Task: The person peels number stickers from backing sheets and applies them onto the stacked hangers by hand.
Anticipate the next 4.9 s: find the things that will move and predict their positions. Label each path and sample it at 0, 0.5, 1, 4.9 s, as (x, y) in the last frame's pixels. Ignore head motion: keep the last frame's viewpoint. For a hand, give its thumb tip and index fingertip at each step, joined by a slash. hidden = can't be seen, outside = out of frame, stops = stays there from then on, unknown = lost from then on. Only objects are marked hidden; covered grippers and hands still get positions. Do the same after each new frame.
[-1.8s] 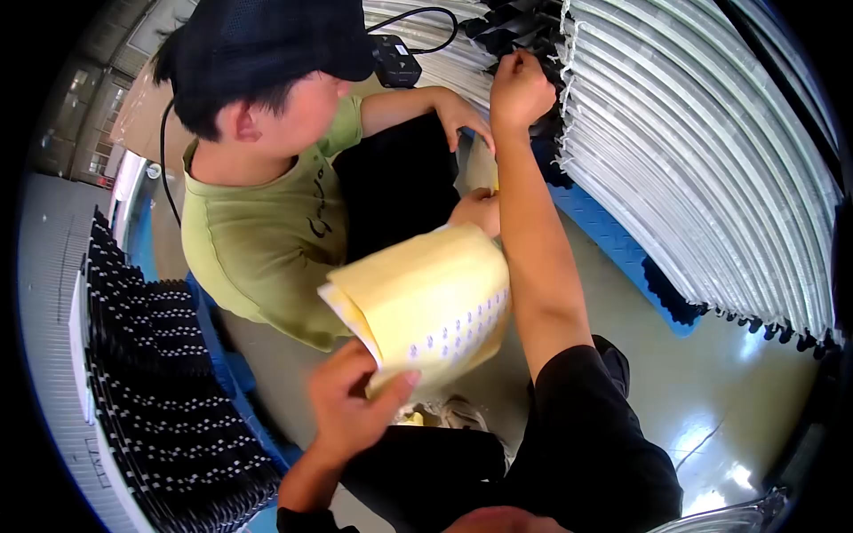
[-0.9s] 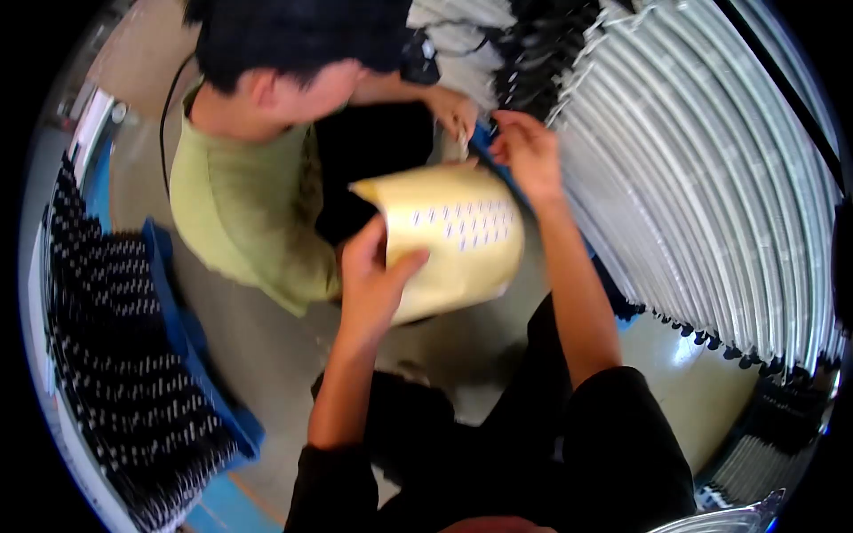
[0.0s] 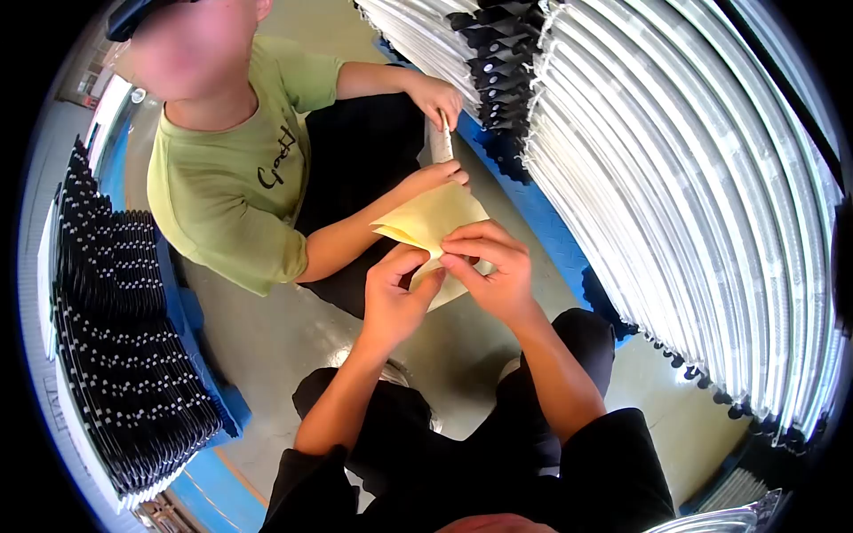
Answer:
yellow sticker backing sheet: (433, 229) (428, 253) (400, 296) hidden
left hand: (442, 270)/(440, 256) (431, 271)/(424, 246) (400, 291)/(391, 281) unknown
right hand: (446, 259)/(447, 246) (451, 235)/(449, 227) (410, 267)/(408, 253) unknown

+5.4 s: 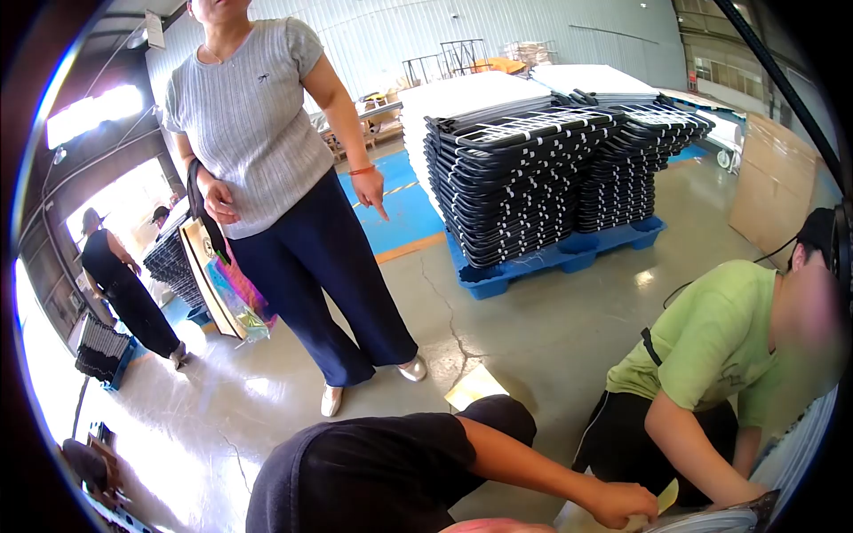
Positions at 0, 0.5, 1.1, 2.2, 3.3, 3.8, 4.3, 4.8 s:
yellow sticker backing sheet: (646, 506) (647, 513) (634, 523) (646, 515) (655, 516) (660, 514) (640, 527) outside
left hand: outside/(651, 524) (624, 522)/(647, 525) (624, 523)/(649, 524) outside/(648, 525) stops

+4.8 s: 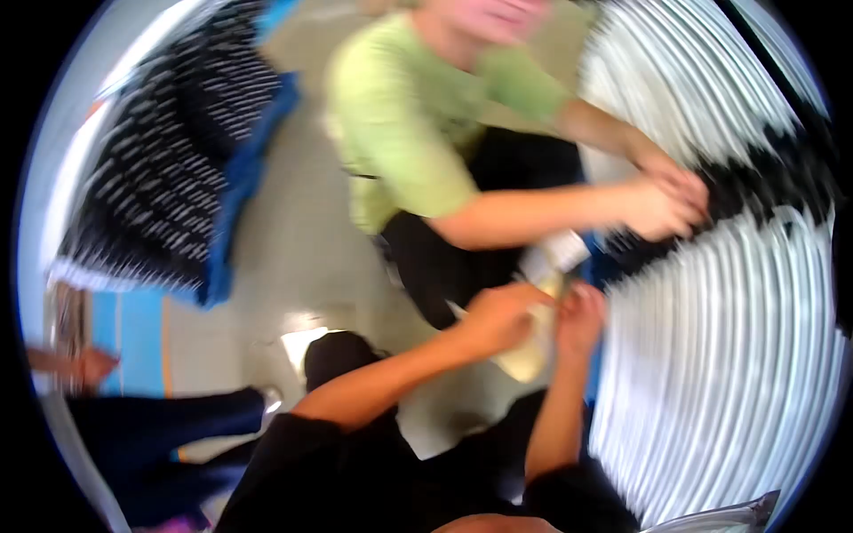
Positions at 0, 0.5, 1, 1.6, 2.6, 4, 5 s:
yellow sticker backing sheet: (526, 340) (550, 315) (541, 308) (548, 307) (529, 312) (530, 311) (547, 309)
small round number sticker: hidden (591, 286) (594, 276) (654, 232) (669, 199) hidden hidden
left hand: (527, 326)/(548, 303) (537, 314)/(554, 297) (529, 304)/(546, 288) (539, 300)/(557, 286) (529, 316)/(543, 305) (525, 299)/(540, 277) (543, 309)/(551, 279)
right hand: (581, 292)/(582, 290) (591, 290)/(594, 284) (597, 280)/(598, 274) (652, 236)/(654, 233) (664, 204)/(669, 202) (616, 241)/(625, 236) (560, 314)/(567, 304)

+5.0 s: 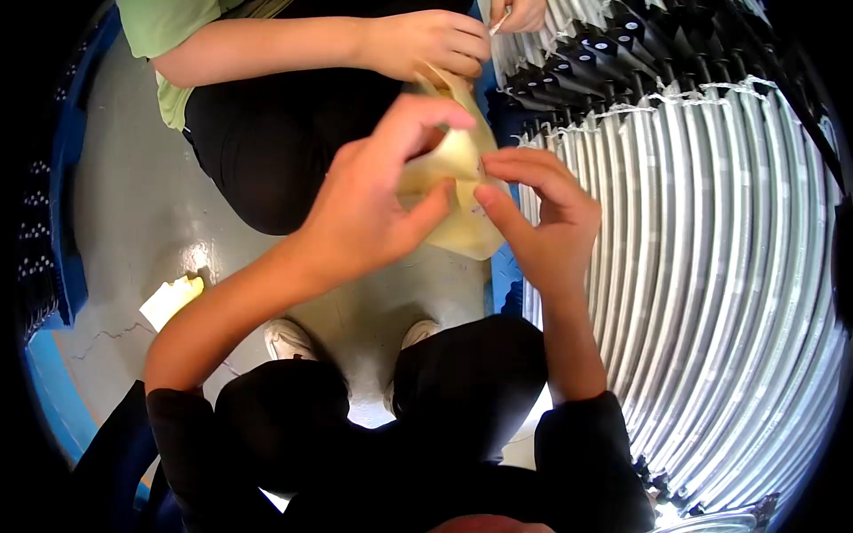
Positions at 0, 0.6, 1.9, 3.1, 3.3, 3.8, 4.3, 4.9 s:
yellow sticker backing sheet: (453, 180) (479, 270) (483, 339) (482, 342) (441, 317) (442, 323) (453, 319) (440, 282)
small round number sticker: hidden hidden (656, 62) (655, 24) (650, 21) hidden hidden hidden
left hand: (445, 180)/(458, 112) (473, 264)/(515, 212) (469, 351)/(511, 321) (464, 356)/(503, 323) (409, 346)/(443, 307) (402, 365)/(443, 328) (417, 358)/(463, 321) (417, 271)/(423, 188)
right hand: (480, 188)/(493, 166) (506, 256)/(511, 249) (656, 71)/(652, 67) (651, 31)/(644, 29) (650, 26)/(640, 24) (649, 18)/(642, 20) (641, 13)/(643, 13) (611, 12)/(638, 10)

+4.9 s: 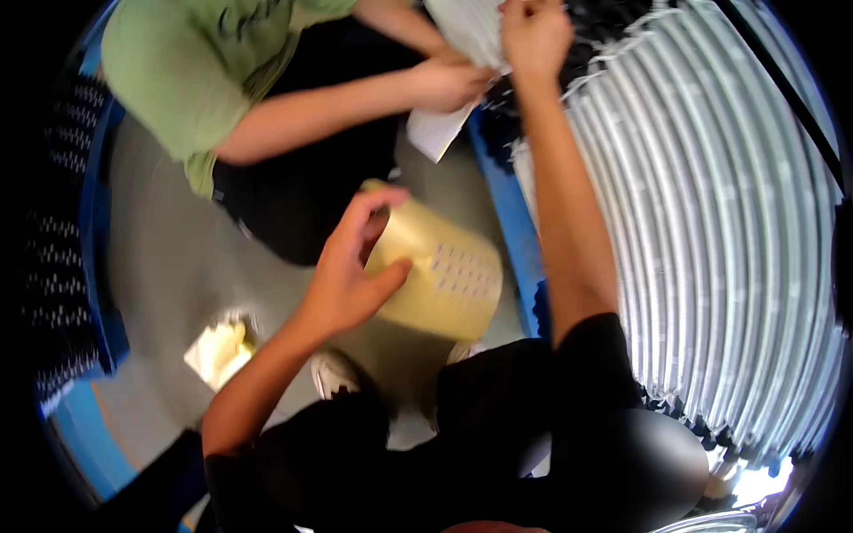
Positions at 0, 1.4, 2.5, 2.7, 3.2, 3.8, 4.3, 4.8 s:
yellow sticker backing sheet: (435, 270) (390, 258) (409, 295) (409, 298) (416, 309) (412, 260) (438, 266) (454, 265)
small round number sticker: hidden hidden hidden hidden hidden (514, 230) (483, 189) (613, 17)
left hand: (413, 266)/(401, 196) (393, 268)/(383, 235) (410, 293)/(404, 261) (414, 294)/(407, 262) (418, 304)/(413, 273) (407, 300)/(384, 266) (427, 293)/(415, 262) (438, 295)/(425, 263)
right hand: (517, 1)/outside (410, 249)/(400, 230) (437, 257)/(430, 253) (437, 257)/(431, 254) (442, 264)/(441, 259) (535, 226)/(538, 218) (490, 193)/(488, 186) (612, 22)/(608, 18)

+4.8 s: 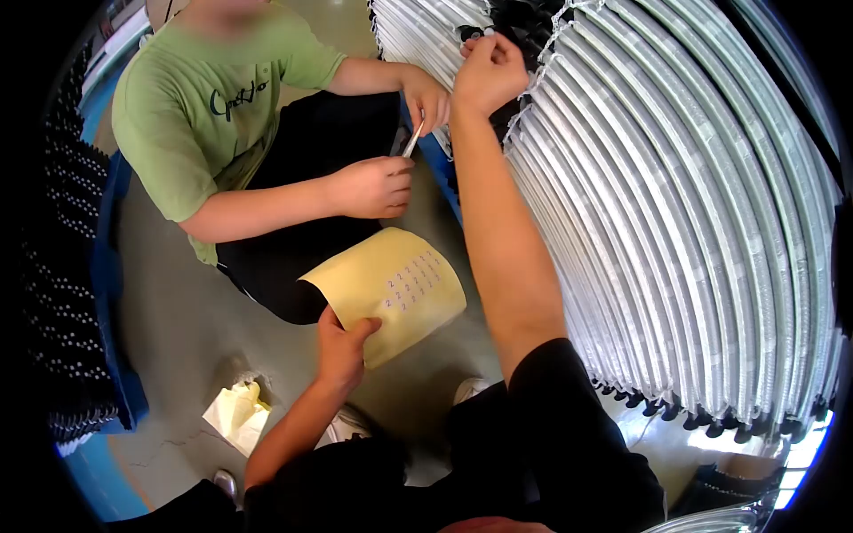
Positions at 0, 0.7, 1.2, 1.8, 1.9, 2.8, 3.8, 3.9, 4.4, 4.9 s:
yellow sticker backing sheet: (389, 293) (319, 301) (319, 373) (319, 360) (323, 363) (318, 380) (317, 372) (320, 370) (318, 361) (325, 355)
small round number sticker: (489, 32) (507, 43) (506, 43) (500, 44) (502, 44) (498, 44) (492, 36) (492, 35) (507, 41) (510, 39)
left hand: (376, 321)/(364, 295) (313, 356)/(308, 329) (329, 431)/(292, 388) (323, 422)/(290, 381) (325, 422)/(291, 381) (325, 447)/(287, 401) (323, 438)/(286, 393) (324, 438)/(287, 392) (318, 433)/(286, 390) (323, 431)/(286, 382)
right hand: (488, 38)/(487, 36) (506, 47)/(499, 46) (504, 48)/(500, 45) (497, 48)/(499, 44) (498, 48)/(499, 44) (495, 50)/(499, 47) (488, 42)/(494, 38) (490, 40)/(495, 36) (486, 44)/(507, 40) (481, 42)/(500, 39)

